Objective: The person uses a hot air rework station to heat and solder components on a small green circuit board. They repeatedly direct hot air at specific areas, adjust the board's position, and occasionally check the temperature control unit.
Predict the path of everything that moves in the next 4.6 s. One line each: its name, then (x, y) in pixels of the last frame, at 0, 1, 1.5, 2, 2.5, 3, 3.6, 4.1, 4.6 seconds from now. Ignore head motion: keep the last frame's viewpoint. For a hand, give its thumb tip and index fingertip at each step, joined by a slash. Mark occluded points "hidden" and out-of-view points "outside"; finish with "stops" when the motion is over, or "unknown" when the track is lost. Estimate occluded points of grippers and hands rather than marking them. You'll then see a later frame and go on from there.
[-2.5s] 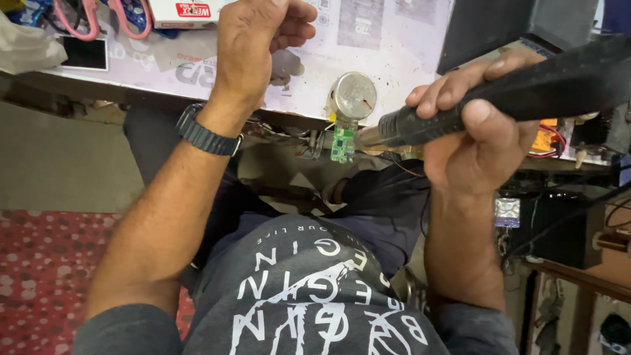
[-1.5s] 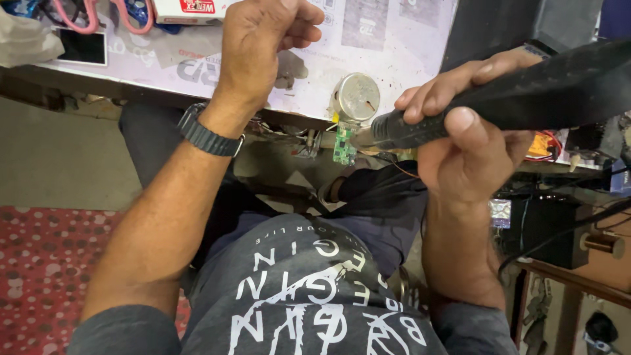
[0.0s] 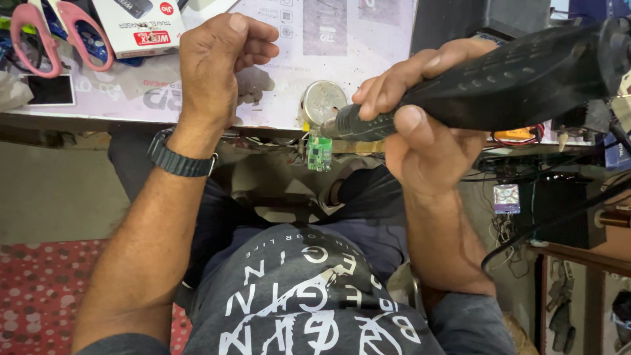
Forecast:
black hot air gun: (473, 92) (470, 129) (457, 97) (452, 135) (454, 149) (459, 151) (458, 145) (469, 145) (474, 125)
right hand: (405, 110)/(439, 64) (413, 144)/(441, 99) (405, 115)/(433, 68) (393, 157)/(418, 116) (400, 168)/(423, 129) (408, 169)/(431, 130) (409, 164)/(435, 122) (424, 159)/(452, 116) (431, 141)/(456, 96)

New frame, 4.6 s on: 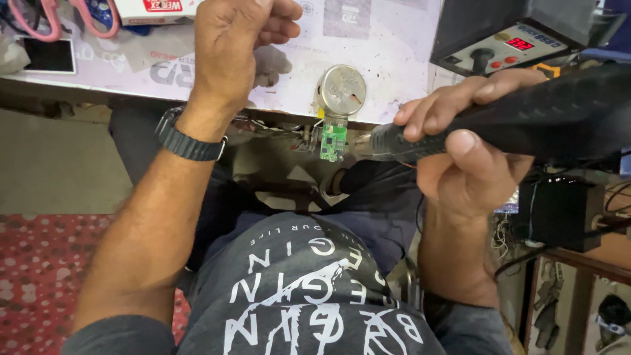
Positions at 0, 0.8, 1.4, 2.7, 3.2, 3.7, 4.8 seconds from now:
black hot air gun: (505, 122) (500, 144) (515, 116) (502, 96) (495, 98) (495, 105) (507, 124)
right hand: (457, 136)/(487, 91) (451, 154)/(481, 115) (472, 125)/(501, 86) (460, 105)/(487, 68) (447, 108)/(481, 68) (446, 116)/(479, 74) (461, 132)/(494, 96)

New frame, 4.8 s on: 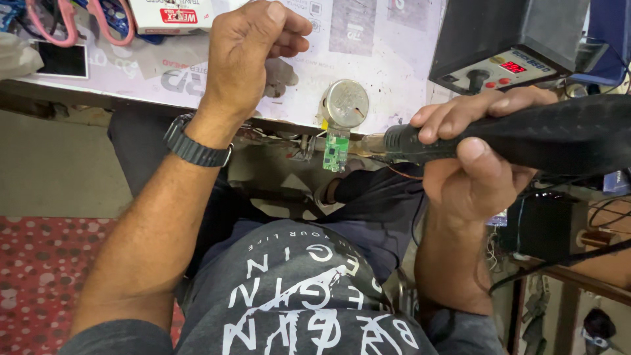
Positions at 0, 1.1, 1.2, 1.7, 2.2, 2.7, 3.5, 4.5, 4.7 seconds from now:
black hot air gun: (511, 135) (495, 116) (490, 114) (513, 125) (509, 134) (490, 141) (506, 157) (491, 142) (486, 140)
right hand: (468, 141)/(498, 109) (440, 126)/(474, 85) (435, 125)/(467, 87) (465, 132)/(500, 95) (459, 139)/(495, 101) (433, 149)/(465, 114) (456, 159)/(489, 121) (435, 152)/(465, 115) (428, 153)/(458, 118)

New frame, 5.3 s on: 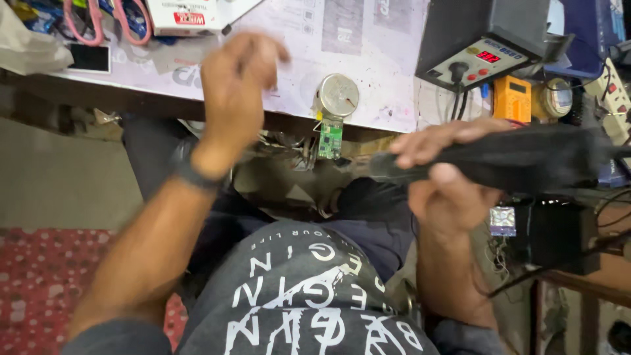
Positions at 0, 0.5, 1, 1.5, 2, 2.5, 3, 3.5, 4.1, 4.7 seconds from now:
black hot air gun: (490, 162) (431, 222) (536, 133) (417, 160) (366, 172) (337, 178) (311, 168) (288, 159) (298, 158) (311, 159)
left hand: (277, 57)/(289, 70) (412, 192)/(417, 209) (521, 190)/(523, 134) (593, 203)/(617, 98) (432, 272)/(411, 251) (304, 81)/(285, 109) (280, 12)/(269, 43) (260, 17)/(250, 46) (276, 25)/(267, 46) (290, 25)/(277, 46)
right hand: (448, 166)/(473, 133) (398, 236)/(437, 246) (436, 272)/(452, 262) outside outside (323, 188)/(329, 174) (307, 174)/(311, 154) (294, 166)/(299, 148) (297, 165)/(304, 145) (305, 169)/(314, 144)

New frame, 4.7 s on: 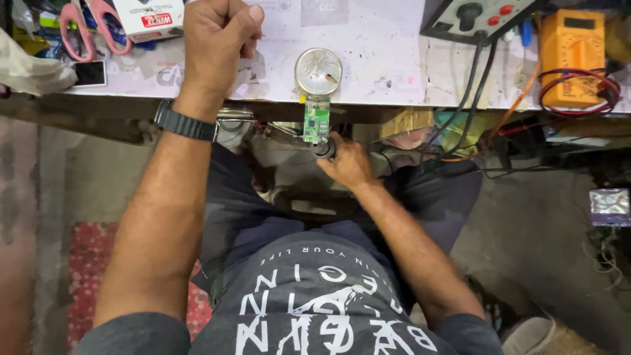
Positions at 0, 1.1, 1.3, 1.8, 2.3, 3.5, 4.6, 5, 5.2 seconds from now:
black hot air gun: (325, 149) (337, 160) (332, 157) (339, 159) (327, 155) (337, 155) (342, 157) (340, 152) (340, 151)
left hand: (258, 8)/(251, 33) (255, 14)/(269, 26) (250, 10)/(267, 21) (247, 9)/(268, 15) (249, 5)/(270, 10) (249, 7)/(273, 16) (256, 8)/(273, 22) (257, 5)/(276, 14) (255, 6)/(276, 14)
right hand: (319, 160)/(327, 132) (324, 163)/(332, 151) (323, 167)/(331, 150) (326, 162)/(336, 144) (319, 166)/(331, 153) (324, 157)/(334, 144) (327, 164)/(335, 158) (328, 160)/(336, 148) (328, 160)/(334, 146)

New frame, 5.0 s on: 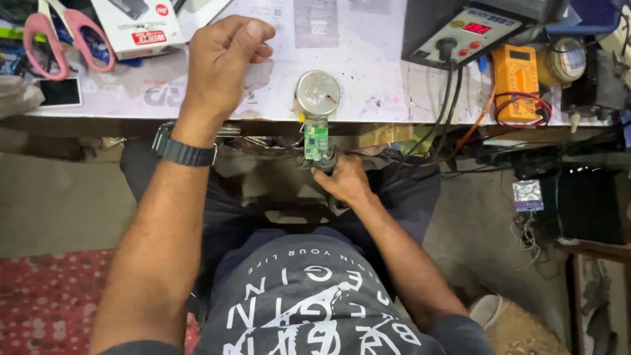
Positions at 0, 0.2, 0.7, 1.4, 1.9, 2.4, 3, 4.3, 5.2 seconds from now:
black hot air gun: (325, 162) (326, 161) (311, 166) (319, 166) (325, 163) (321, 165) (322, 166) (319, 166) (315, 170)
right hand: (314, 170)/(321, 158) (315, 171)/(320, 156) (302, 176)/(308, 165) (309, 177)/(314, 166) (313, 173)/(319, 159) (311, 175)/(316, 159) (313, 177)/(319, 159) (310, 176)/(314, 162) (306, 182)/(315, 166)

